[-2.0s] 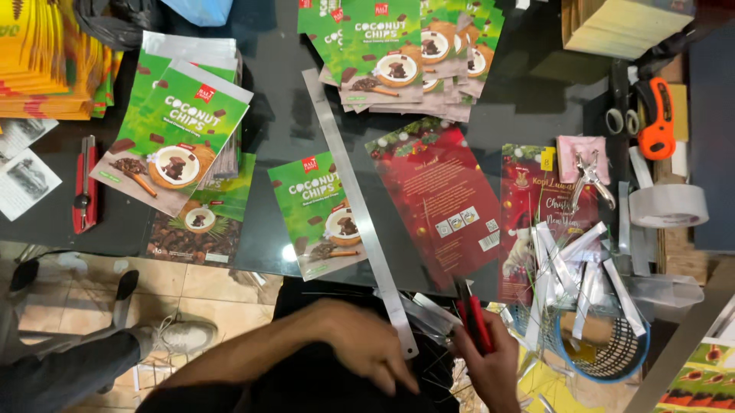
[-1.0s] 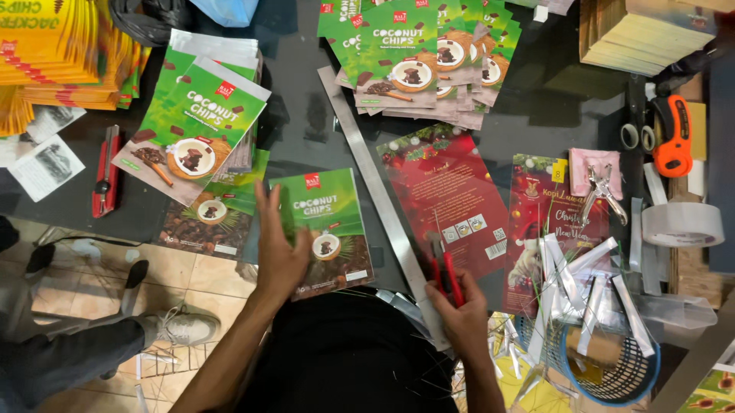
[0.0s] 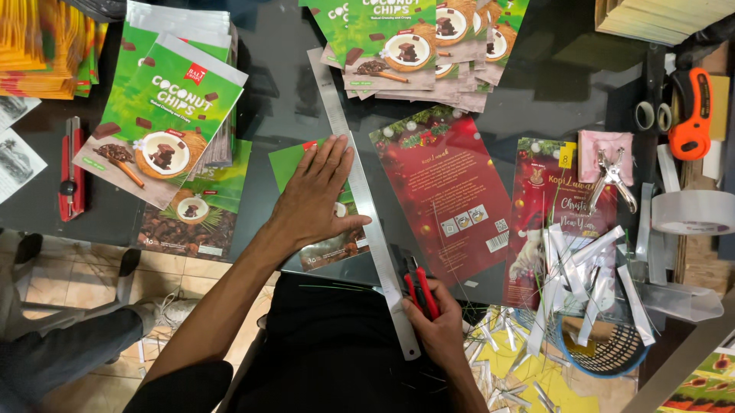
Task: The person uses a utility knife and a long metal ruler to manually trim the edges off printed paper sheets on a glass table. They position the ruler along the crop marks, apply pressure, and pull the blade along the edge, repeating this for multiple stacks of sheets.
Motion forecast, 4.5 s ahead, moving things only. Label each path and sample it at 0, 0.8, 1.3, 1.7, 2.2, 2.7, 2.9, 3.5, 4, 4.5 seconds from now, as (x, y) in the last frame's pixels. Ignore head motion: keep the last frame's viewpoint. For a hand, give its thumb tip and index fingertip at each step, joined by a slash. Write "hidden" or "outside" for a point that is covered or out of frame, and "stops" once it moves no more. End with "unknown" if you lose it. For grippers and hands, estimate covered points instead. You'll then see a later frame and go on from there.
long metal ruler: (364, 204) (363, 199) (367, 203) (367, 211) (390, 198) (400, 212) (392, 202) (389, 201) (370, 215) (362, 199)
red utility knife: (421, 290) (373, 171) (438, 332) (497, 309) (458, 271) (452, 270) (450, 270) (455, 270) (431, 302) (419, 292)
green coconut chips pouch: (320, 204) (318, 198) (321, 203) (326, 209) (325, 276) (416, 11) (406, 30) stops
green coconut chips pouch: (162, 122) (162, 122) (162, 122) (162, 122) (162, 122) (162, 122) (162, 122) (291, 213) (307, 217) (310, 210)
left hand: (372, 222)/(354, 148) (359, 208)/(354, 149) (373, 222)/(357, 150) (432, 377)/(461, 376) (357, 316)/(358, 286) (381, 60)/outside (314, 121)/(305, 73) (319, 241)/(313, 236) (354, 226)/(347, 167) (372, 233)/(353, 166)
right hand: (404, 302)/(411, 287) (368, 182)/(357, 143) (436, 353)/(434, 312) (476, 317)/(487, 296) (442, 284)/(450, 270) (439, 285)/(446, 269) (438, 285)/(446, 267) (438, 286)/(447, 269) (412, 310)/(420, 292) (402, 304)/(410, 285)

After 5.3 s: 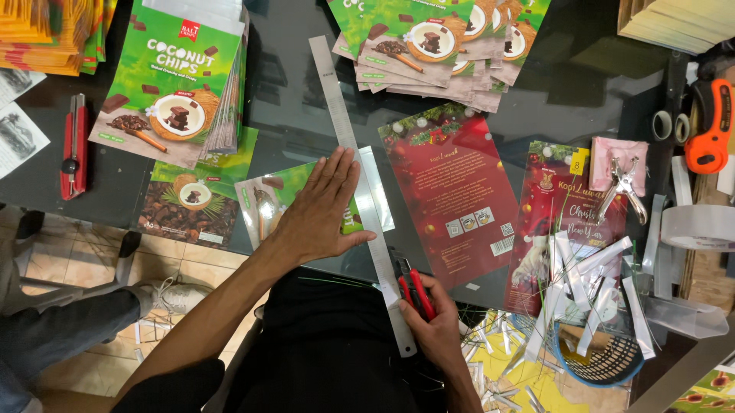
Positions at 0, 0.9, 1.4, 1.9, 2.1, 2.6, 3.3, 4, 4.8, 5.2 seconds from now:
long metal ruler: (363, 196) (363, 199) (365, 201) (367, 208) (367, 208) (368, 209) (371, 213) (370, 211) stops
red utility knife: (415, 290) (408, 214) (385, 210) (472, 327) (462, 287) (498, 155) (426, 283) (425, 290) (417, 232) (374, 167)
green coconut chips pouch: (312, 203) (312, 206) (312, 206) (314, 212) (314, 212) (307, 212) (288, 203) (321, 199) stops
silver foil offcut strip: hidden hidden hidden (380, 193) (380, 193) (472, 149) (553, 160) stops
left hand: (377, 238)/(360, 162) (381, 242)/(360, 165) (370, 208)/(365, 163) (374, 270)/(401, 235) (407, 273)/(432, 263) (380, 229)/(354, 163) (305, 237)/(327, 192) (371, 211)/(361, 151) (378, 224)/(359, 149) (371, 226)/(359, 151)
right hand: (400, 302)/(408, 278) (402, 232)/(411, 192) (372, 231)/(376, 182) (455, 339)/(468, 313) (446, 300)/(464, 280) (467, 187)/(505, 162) (403, 308)/(413, 278) (405, 300)/(414, 285) (409, 248)/(418, 223) (367, 180)/(361, 137)

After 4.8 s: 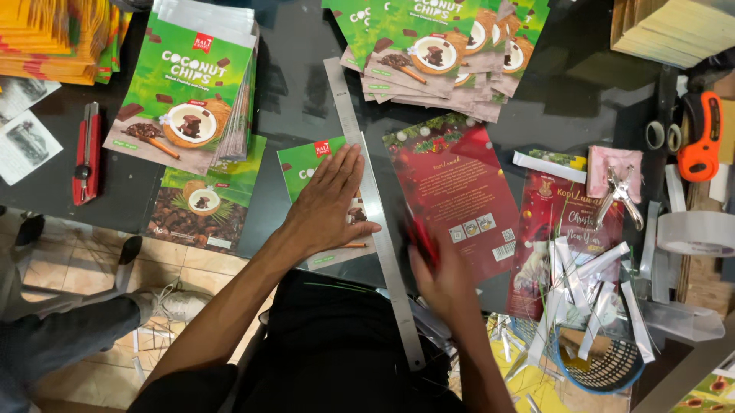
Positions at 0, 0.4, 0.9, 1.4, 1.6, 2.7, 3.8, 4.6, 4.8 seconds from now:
long metal ruler: (374, 213) (374, 214) (375, 217) (356, 214) (357, 214) (408, 220) (374, 216) stops
red utility knife: (420, 239) (379, 176) (444, 346) (400, 168) (468, 181) (478, 288) (423, 300) (386, 205) (395, 241)
green coconut chips pouch: (327, 202) (326, 204) (328, 205) (337, 209) (337, 207) (322, 237) (316, 226) stops
left hand: (383, 231)/(365, 158) (376, 233)/(364, 160) (382, 235)/(365, 164) (356, 228)/(350, 164) (354, 230)/(351, 166) (345, 258)/(373, 237) (387, 247)/(373, 180) (375, 252)/(373, 182) (377, 251)/(372, 182)
right hand: (413, 253)/(421, 229) (372, 188)/(366, 147) (433, 368)/(437, 323) (379, 202)/(405, 157) (435, 211)/(470, 183) (453, 308)/(459, 301) (404, 309)/(411, 298) (383, 224)/(381, 178) (391, 255)/(390, 212)

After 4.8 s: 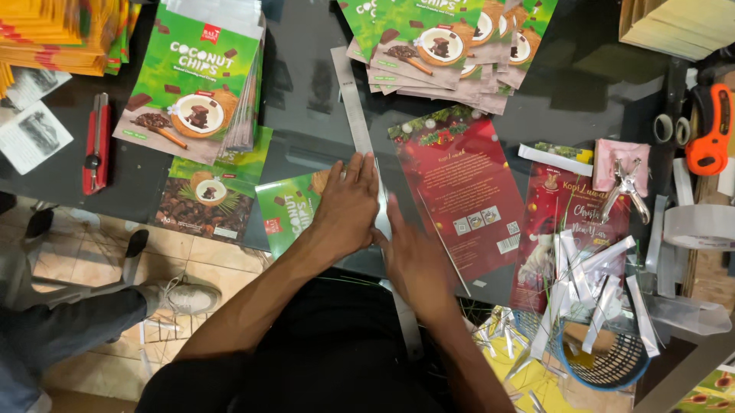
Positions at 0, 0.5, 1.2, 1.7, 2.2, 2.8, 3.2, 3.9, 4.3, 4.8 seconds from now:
long metal ruler: (378, 203) (380, 207) (413, 208) (398, 207) (380, 213) (376, 207) stops
red utility knife: (397, 229) (531, 332) (484, 267) (453, 276) (428, 292) (427, 290) (426, 290) (428, 282) (382, 164) (417, 303)
green coconut chips pouch: (319, 212) (321, 218) (320, 264) (326, 226) (332, 202) (333, 200) (332, 197) (330, 193) (333, 198) (333, 200)
left hand: (379, 241)/(374, 171) (427, 322)/(442, 275) (324, 270)/(344, 245) (302, 249)/(337, 230) (370, 206)/(365, 154) (381, 206)/(364, 144) (383, 224)/(365, 143) (385, 233)/(365, 143) (385, 234)/(367, 148) (381, 227)/(367, 145)
right hand: (393, 244)/(392, 201) (500, 338)/(519, 328) (459, 284)/(468, 271) (431, 294)/(444, 276) (410, 303)/(420, 284) (409, 298)/(419, 280) (409, 298)/(419, 284) (415, 289)/(424, 276) (379, 174)/(371, 132) (414, 314)/(413, 274)

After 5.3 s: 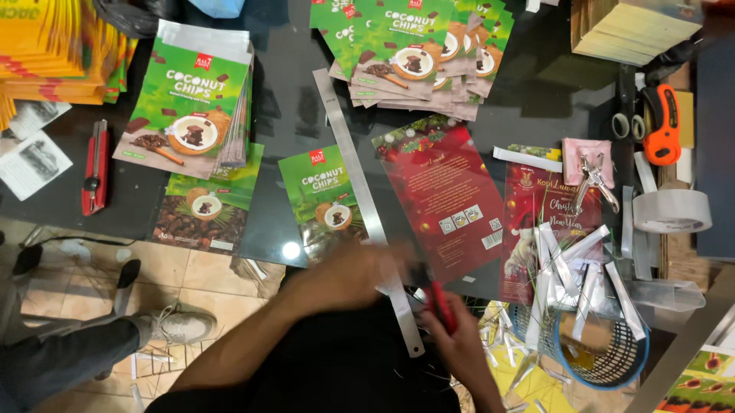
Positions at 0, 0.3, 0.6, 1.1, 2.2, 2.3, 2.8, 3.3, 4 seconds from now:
long metal ruler: (369, 213) (393, 200) (396, 198) (395, 198) (394, 194) (393, 198) (366, 206) (361, 194) (363, 199)
red utility knife: (436, 302) (465, 265) (463, 264) (460, 263) (463, 262) (467, 267) (422, 294) (417, 290) (389, 204)
green coconut chips pouch: (324, 204) (341, 265) (360, 229) (404, 42) stops
green coconut chips pouch: (183, 107) (183, 107) (183, 107) (183, 107) (315, 228) (313, 234) (320, 217) stops
left hand: (400, 280)/(408, 271) (377, 301)/(358, 267) (345, 259)/(362, 226) (303, 92)/(280, 38) (356, 257)/(351, 249) (365, 261)/(355, 248) (364, 228)/(361, 180) (374, 235)/(360, 173) (380, 241)/(363, 173)
right hand: (428, 315)/(431, 300) (448, 278)/(453, 265) (448, 275)/(454, 263) (447, 275)/(453, 264) (445, 277)/(451, 266) (443, 284)/(449, 272) (405, 303)/(413, 286) (400, 299)/(409, 281) (388, 221)/(390, 181)

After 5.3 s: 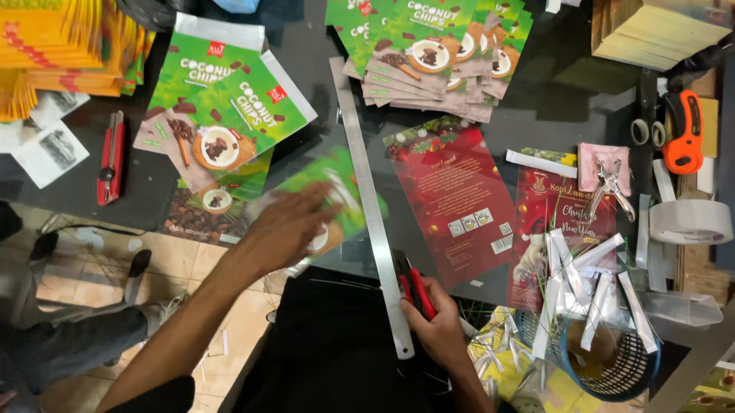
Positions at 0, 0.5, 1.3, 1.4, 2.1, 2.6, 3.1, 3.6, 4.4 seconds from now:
long metal ruler: (371, 208) (376, 211) (371, 201) (371, 201) (371, 201) (374, 202) (373, 201) (373, 206) (401, 198)
red utility knife: (416, 290) (425, 292) (422, 284) (421, 285) (418, 237) (381, 178) (456, 335) (422, 300) (472, 268)
green coconut chips pouch: (308, 212) (332, 205) (331, 204) (331, 205) (331, 204) (333, 206) (334, 204) (332, 203) (324, 216)
left hand: (317, 238)/(344, 213) (359, 191)/(359, 155) (378, 227)/(364, 151) (379, 227)/(364, 151) (382, 235)/(364, 152) (369, 229)/(365, 155) (379, 241)/(388, 172) (366, 205)/(350, 169) (307, 210)/(300, 168)
right hand: (403, 301)/(408, 283) (409, 302)/(416, 285) (404, 293)/(411, 278) (404, 292)/(412, 277) (411, 248)/(418, 219) (376, 196)/(370, 154) (443, 345)/(448, 314) (412, 311)/(415, 295) (450, 283)/(461, 266)

